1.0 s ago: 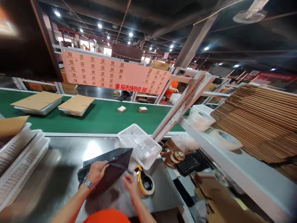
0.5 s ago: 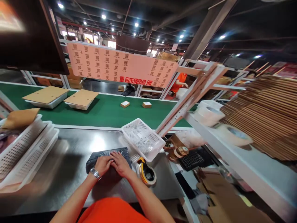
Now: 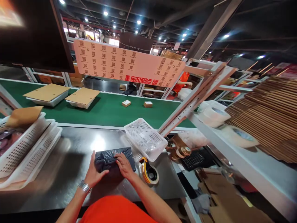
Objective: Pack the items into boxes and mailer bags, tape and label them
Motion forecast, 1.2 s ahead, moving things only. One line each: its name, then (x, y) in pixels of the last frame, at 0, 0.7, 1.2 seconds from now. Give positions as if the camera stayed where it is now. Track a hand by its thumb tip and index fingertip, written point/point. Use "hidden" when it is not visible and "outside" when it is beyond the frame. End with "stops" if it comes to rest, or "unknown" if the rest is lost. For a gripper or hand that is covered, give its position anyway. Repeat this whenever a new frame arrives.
black plastic mailer package: (114, 160) (113, 165) (118, 166)
left hand: (105, 168)/(98, 151) (113, 168)/(115, 154) (108, 164)/(107, 149)
right hand: (116, 160)/(113, 160) (115, 163)/(113, 158) (143, 171)/(147, 165)

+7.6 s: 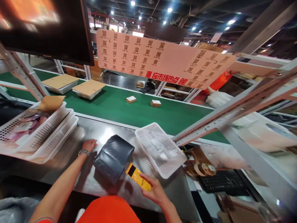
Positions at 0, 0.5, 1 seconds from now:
black plastic mailer package: (114, 157) (114, 157) (116, 139)
yellow tape dispenser with tape roll: (140, 179) (137, 176) (134, 157)
left hand: (100, 142)/(99, 147) (110, 155)/(106, 160) (107, 133)/(104, 132)
right hand: (141, 190)/(138, 176) (140, 183)/(139, 171) (140, 153)/(136, 154)

